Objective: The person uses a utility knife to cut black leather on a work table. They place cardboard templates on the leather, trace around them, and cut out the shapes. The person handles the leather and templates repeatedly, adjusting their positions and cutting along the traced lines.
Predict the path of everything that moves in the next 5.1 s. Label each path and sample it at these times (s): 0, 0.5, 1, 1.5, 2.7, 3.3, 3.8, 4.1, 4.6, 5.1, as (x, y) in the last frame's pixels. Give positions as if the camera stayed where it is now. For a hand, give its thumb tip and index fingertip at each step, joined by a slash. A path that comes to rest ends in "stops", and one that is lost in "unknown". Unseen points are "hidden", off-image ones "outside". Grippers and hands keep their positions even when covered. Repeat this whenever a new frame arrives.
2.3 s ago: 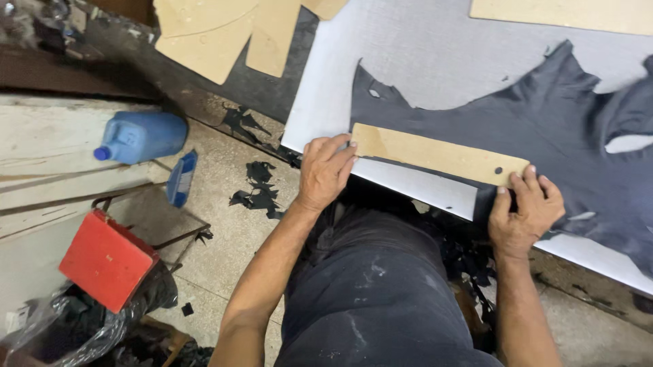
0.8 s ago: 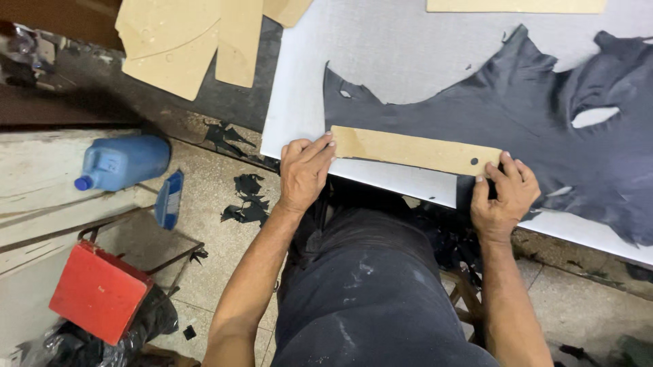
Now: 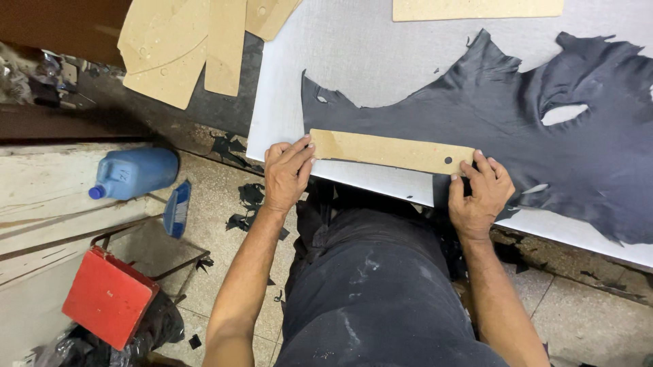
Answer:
long narrow cardboard template: (393, 153) (374, 155) (374, 155) (374, 155) (366, 155) (359, 151) (362, 152) stops
slim metal utility knife: hidden hidden hidden hidden (443, 194) (432, 195) (435, 197) (429, 202) (433, 198) (437, 201)
left hand: (312, 161)/(312, 148) (276, 190)/(271, 179) (367, 227)/(362, 223) (297, 190)/(295, 175) (273, 155)/(280, 141) (288, 161)/(289, 151) (284, 159)/(289, 145) (281, 162)/(288, 147) (288, 160)/(294, 149) (293, 160)/(295, 151)
right hand: (455, 178)/(462, 165) (542, 179)/(556, 163) unknown

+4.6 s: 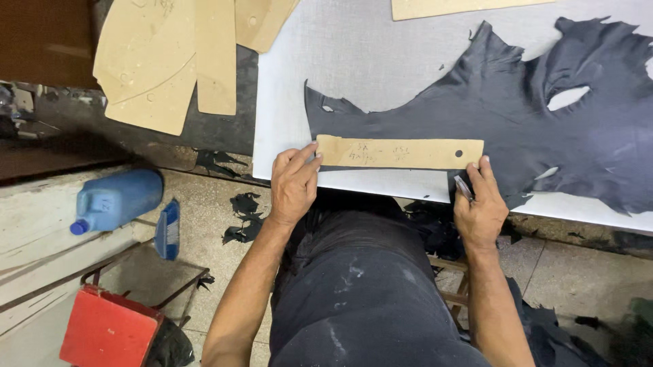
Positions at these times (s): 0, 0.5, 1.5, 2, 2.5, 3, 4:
long narrow cardboard template: (400, 153) (402, 152) (402, 153) (373, 162) (364, 156) (373, 153) (420, 157)
slim metal utility knife: (463, 188) (467, 190) (474, 183) (477, 180) (502, 184) (481, 158) (320, 159)
left hand: (315, 167)/(321, 156) (320, 167)/(322, 158) (346, 152)/(374, 150) (323, 148)/(370, 152) (431, 176)/(457, 159) (443, 179)/(464, 154) (390, 209)/(373, 159)
right hand: (466, 185)/(474, 166) (467, 182)/(475, 165) (351, 183)/(335, 166) (505, 200)/(485, 177) (501, 187)/(501, 174) (478, 176)/(482, 169) (346, 149)/(330, 147)

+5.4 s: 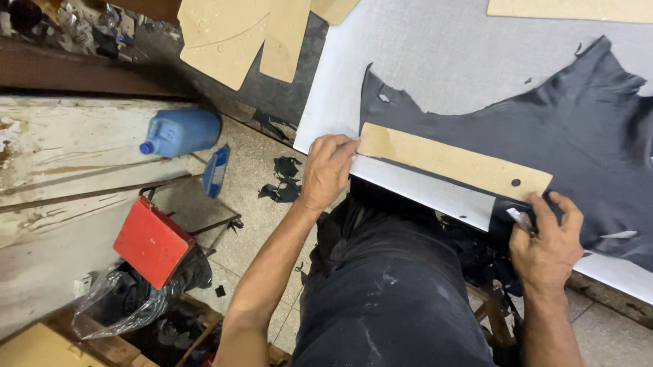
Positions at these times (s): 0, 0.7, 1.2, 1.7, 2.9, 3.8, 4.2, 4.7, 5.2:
long narrow cardboard template: (455, 163) (454, 167) (466, 169) (469, 177) (433, 162) (322, 27) stops
slim metal utility knife: (520, 219) (553, 221) (559, 217) (388, 130) (547, 194) (632, 276) outside outside outside
long black leather strip: hidden hidden hidden hidden hidden (581, 182) outside outside hidden
left hand: (357, 160)/(365, 146) (371, 160)/(371, 150) (378, 170)/(376, 155) (415, 220)/(421, 177) (412, 162)/(425, 146) (379, 167)/(406, 158) (487, 170)/(512, 181) outside outside
right hand: (531, 224)/(537, 203) (541, 209)/(553, 194) (552, 211)/(565, 201) (401, 144)/(393, 125) (547, 205)/(557, 190) (588, 212)/(597, 207) outside outside outside

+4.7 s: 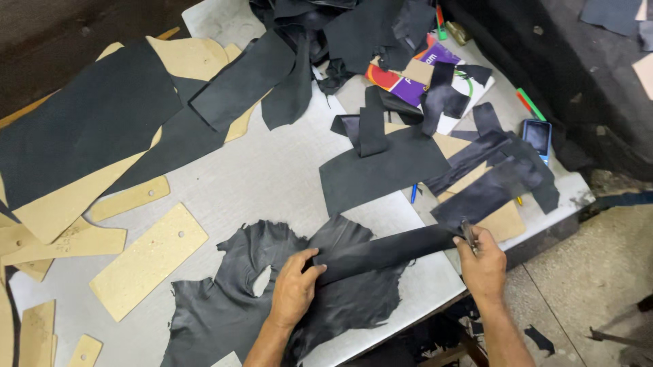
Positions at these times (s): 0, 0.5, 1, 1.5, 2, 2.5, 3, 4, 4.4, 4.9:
ragged black leather hide: (255, 311) (255, 311) (255, 311) (255, 311) (255, 311) (255, 311) (255, 311) (231, 322) (232, 321) (247, 315)
slim metal utility knife: (469, 236) (354, 108) (419, 156) (493, 210) (465, 223) (452, 187) (389, 252) outside outside (240, 218)
long black leather strip: (386, 252) (407, 125) (407, 125) (407, 125) (372, 174) (355, 155) hidden hidden hidden hidden
black leather strip with purplish sheen: (367, 127) (357, 106) (336, 219) (372, 199) (384, 205) stops
left hand: (314, 275)/(321, 267) (320, 178)/(327, 164) (344, 192)/(342, 171) (298, 218)/(309, 194) (331, 246)/(320, 245) (321, 209)/(308, 211) (125, 260)/(118, 248) outside outside (138, 361)/outside
right hand: (457, 241)/(465, 230) (347, 122)/(366, 115) (354, 187)/(345, 175) (461, 208)/(459, 199) (443, 220)/(454, 216) (435, 199)/(450, 198) (404, 227)/(410, 224) outside outside (245, 236)/(250, 221)

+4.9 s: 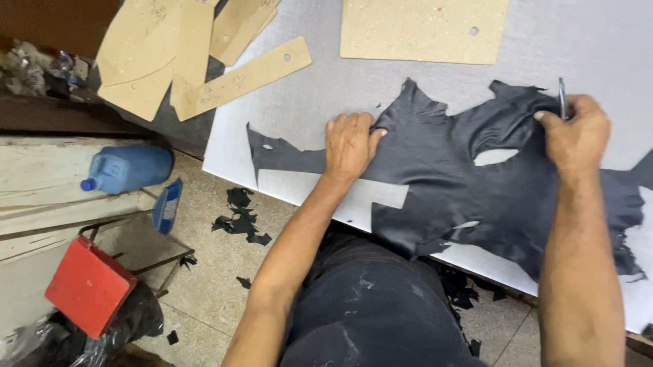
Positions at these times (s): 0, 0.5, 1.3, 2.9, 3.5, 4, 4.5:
ragged black leather hide: (454, 178) (460, 180) (444, 180) (478, 214) stops
slim metal utility knife: (562, 100) (570, 112) (619, 123) (533, 243) (511, 256) (525, 239) (523, 189)
curved tapered cardboard template: outside outside outside outside outside (460, 154) (439, 158)
left hand: (383, 133)/(370, 126) (384, 125)/(378, 122) (517, 232)/(547, 176) (362, 5)/outside outside (441, 189)/(447, 160) (402, 195)/(402, 167)
right hand: (540, 122)/(564, 114) (557, 118)/(569, 120) (584, 121)/(586, 123) (520, 247)/(518, 261) (508, 255)/(512, 261) (522, 237)/(526, 248) (522, 192)/(534, 172)

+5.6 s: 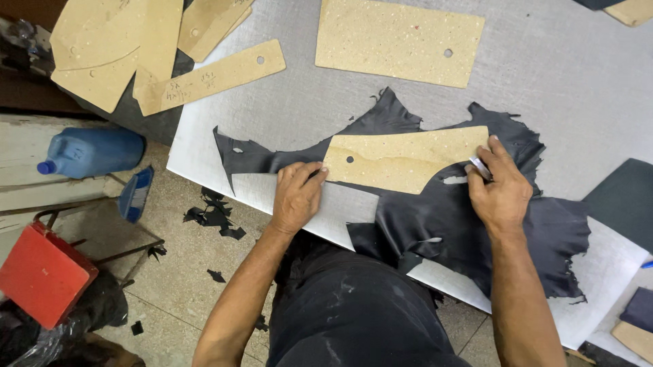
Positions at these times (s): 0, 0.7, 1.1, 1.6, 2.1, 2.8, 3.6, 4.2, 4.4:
slim metal utility knife: (480, 167) (344, 145) (524, 148) (489, 146) (479, 207) (324, 225) (432, 205) (470, 171) (463, 166)
curved tapered cardboard template: (405, 159) (401, 165) (408, 173) (400, 167) (433, 165) (433, 182) (418, 165) (405, 181) (399, 182)
left hand: (320, 183)/(325, 173) (381, 226)/(379, 185) (393, 220)/(396, 188) (451, 183)/(475, 151) (416, 161)/(419, 156) (400, 163)/(415, 165) (348, 161)/(402, 154) (443, 153)/(479, 146) (442, 157)/(481, 150)
right hand: (478, 172)/(487, 151) (365, 161)/(348, 143) (545, 167)/(529, 147) (494, 165)/(495, 149) (471, 220)/(477, 215) (323, 220)/(329, 217) (439, 220)/(430, 197) (471, 168)/(481, 165) (467, 165)/(473, 162)

